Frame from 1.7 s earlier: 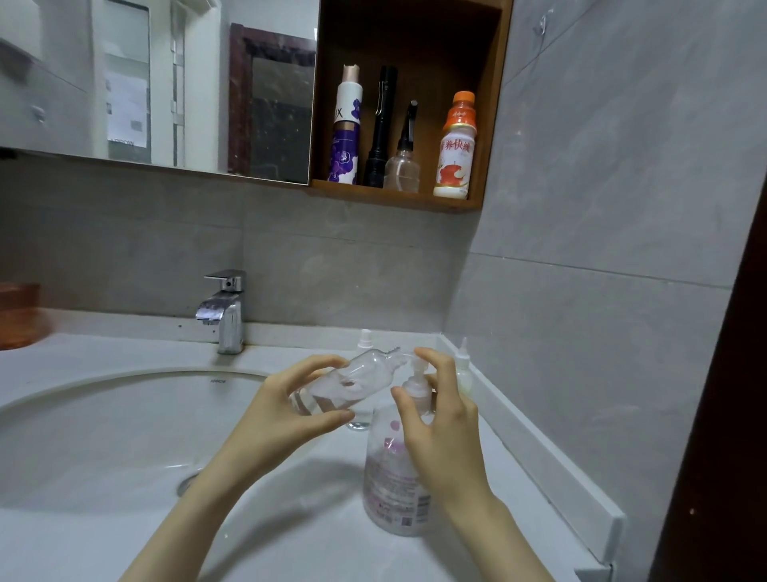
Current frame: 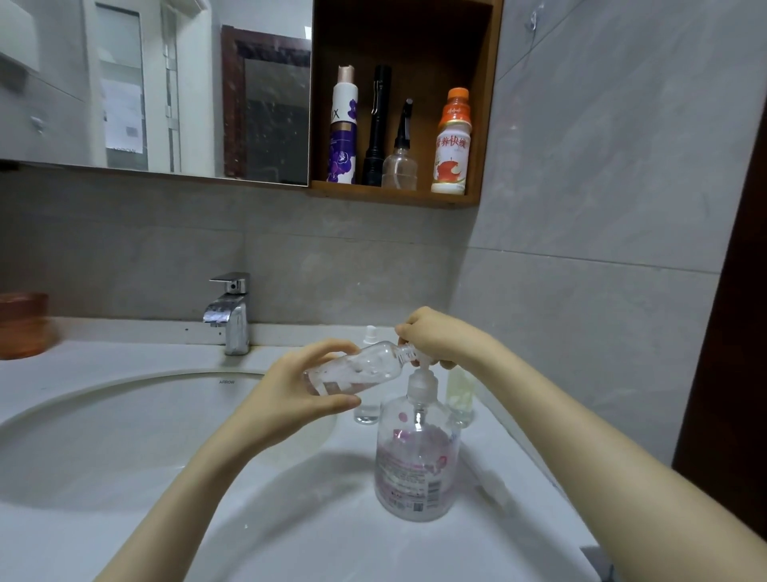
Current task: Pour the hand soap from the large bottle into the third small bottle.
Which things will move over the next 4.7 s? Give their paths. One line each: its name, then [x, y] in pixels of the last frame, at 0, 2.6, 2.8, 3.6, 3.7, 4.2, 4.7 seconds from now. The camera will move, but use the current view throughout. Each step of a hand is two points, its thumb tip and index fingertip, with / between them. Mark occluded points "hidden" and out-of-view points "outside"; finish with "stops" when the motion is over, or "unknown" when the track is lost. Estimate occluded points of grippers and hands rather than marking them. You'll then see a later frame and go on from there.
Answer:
left hand: [360, 403]/[363, 355] [371, 417]/[370, 366] unknown
right hand: [405, 330]/[405, 351] [416, 345]/[420, 352] [413, 335]/[417, 344] [416, 335]/[422, 340] [417, 335]/[421, 340] [421, 338]/[421, 343] [424, 339]/[422, 340]

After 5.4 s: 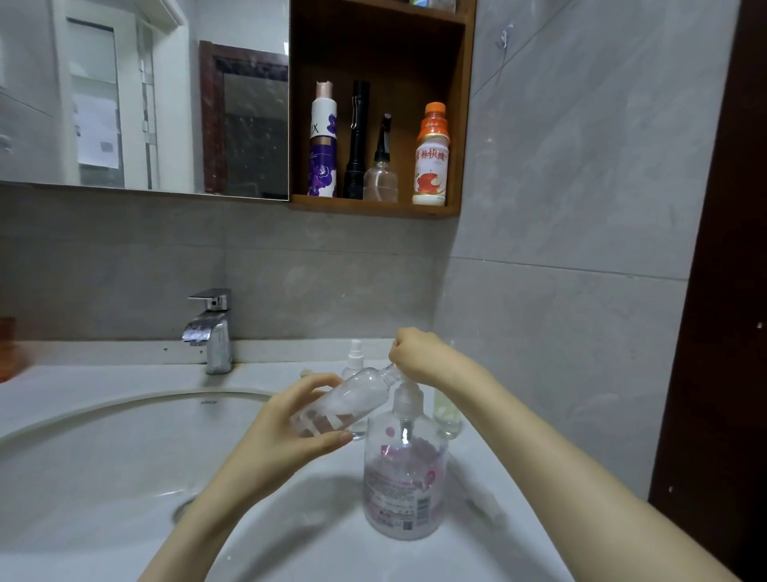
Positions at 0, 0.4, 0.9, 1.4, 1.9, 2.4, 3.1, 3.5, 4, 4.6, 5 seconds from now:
right hand: [409, 359]/[408, 361] [402, 361]/[405, 361] [397, 354]/[400, 361] [390, 353]/[400, 364] [396, 354]/[407, 356] [393, 348]/[407, 353] [400, 354]/[407, 356] stops

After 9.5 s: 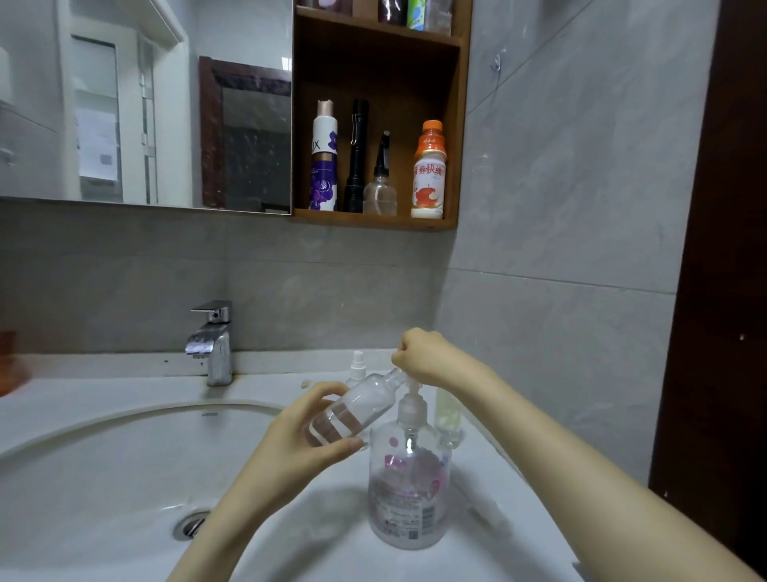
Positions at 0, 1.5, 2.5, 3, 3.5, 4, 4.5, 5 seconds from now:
left hand: [365, 447]/[362, 401] [357, 455]/[359, 415] [365, 449]/[374, 409] stops
right hand: [406, 358]/[412, 361] [404, 353]/[399, 364] [401, 372]/[392, 378] [400, 368]/[392, 373] [401, 369]/[397, 376] [408, 367]/[408, 371] [410, 362]/[409, 365] [412, 360]/[408, 363]

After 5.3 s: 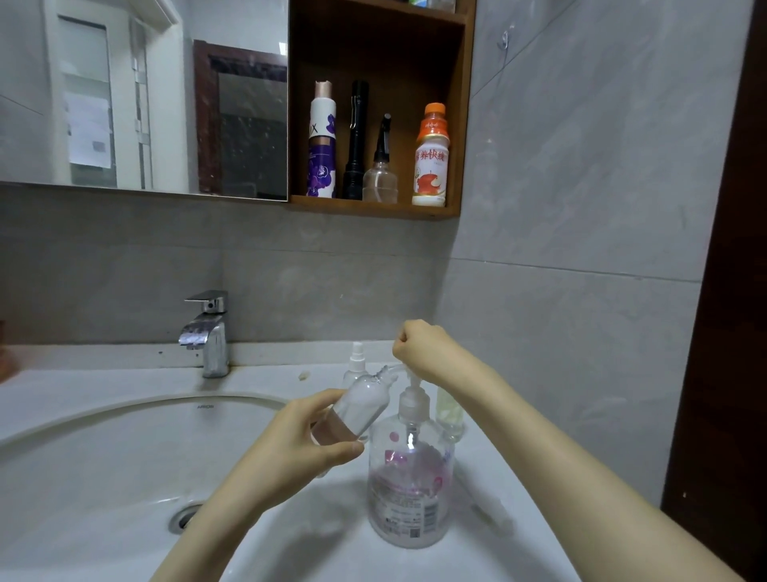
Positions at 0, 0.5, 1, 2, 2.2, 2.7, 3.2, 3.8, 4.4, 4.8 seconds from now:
left hand: [365, 452]/[372, 406] [364, 449]/[375, 407] [368, 454]/[374, 411] [372, 452]/[372, 412] [372, 444]/[376, 400] [371, 455]/[377, 410] [383, 454]/[388, 402] [374, 456]/[385, 403] [369, 453]/[378, 399] [374, 456]/[379, 411]
right hand: [411, 348]/[410, 350] [411, 353]/[411, 354] [409, 355]/[409, 359] [396, 344]/[404, 352] [398, 346]/[402, 352] [403, 363]/[422, 370] [405, 358]/[429, 376] [408, 363]/[422, 366] [388, 353]/[391, 345] [404, 354]/[399, 346]

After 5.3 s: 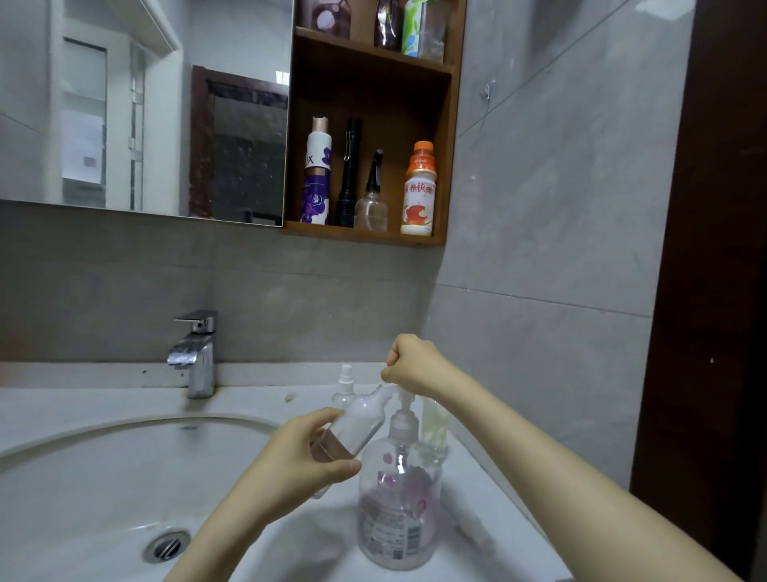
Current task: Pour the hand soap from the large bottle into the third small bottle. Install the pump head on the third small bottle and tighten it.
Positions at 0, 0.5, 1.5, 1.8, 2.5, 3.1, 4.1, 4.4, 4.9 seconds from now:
small clear plastic bottle: [348, 436] [349, 437] [347, 449] [333, 463] [349, 520] [339, 536] [335, 540] [338, 538] [340, 534]
white spray pump head with tube: [472, 528] [472, 528] [472, 528] [472, 528] [533, 385] [382, 344] [338, 458] [336, 480] [344, 473]
left hand: [360, 469]/[362, 431] [361, 474]/[368, 435] [360, 484]/[359, 441] [350, 496]/[345, 458] [369, 563]/[365, 505] [358, 580]/[361, 517] [355, 579]/[359, 512] [355, 581]/[355, 522] outside/[358, 518]
right hand: [392, 374]/[394, 370] [393, 383]/[393, 388] [406, 360]/[404, 365] [459, 433]/[457, 435] [524, 380]/[506, 369] [378, 341]/[369, 331] [330, 465]/[326, 451] [284, 475]/[346, 459] [315, 465]/[350, 457]

